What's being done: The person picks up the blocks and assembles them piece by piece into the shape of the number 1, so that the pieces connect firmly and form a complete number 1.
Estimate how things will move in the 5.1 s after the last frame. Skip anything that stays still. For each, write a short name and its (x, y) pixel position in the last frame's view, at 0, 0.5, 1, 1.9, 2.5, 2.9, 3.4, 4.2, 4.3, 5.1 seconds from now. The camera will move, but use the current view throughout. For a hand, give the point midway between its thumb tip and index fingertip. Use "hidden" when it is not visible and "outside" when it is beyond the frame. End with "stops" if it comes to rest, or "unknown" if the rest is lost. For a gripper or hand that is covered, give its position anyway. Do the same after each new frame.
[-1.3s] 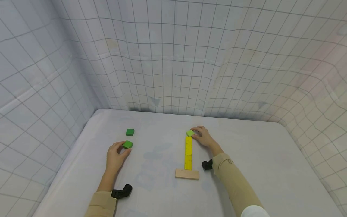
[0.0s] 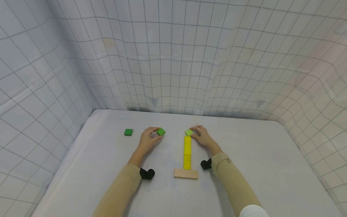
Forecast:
medium green square block: (160, 131) (171, 132) (177, 133) (181, 133) stops
left hand: (156, 132) (166, 133) (171, 134) (176, 134) stops

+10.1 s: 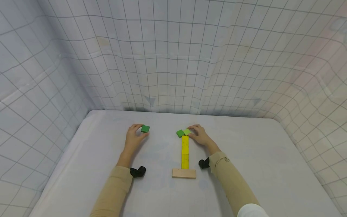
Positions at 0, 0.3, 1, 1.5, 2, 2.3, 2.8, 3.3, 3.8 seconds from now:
dark green square block: (145, 129) (152, 130) (167, 133) (172, 136) (175, 137) (175, 137) (176, 137) (176, 137) hidden
left hand: (141, 129) (148, 130) (162, 134) (168, 136) (171, 137) stops

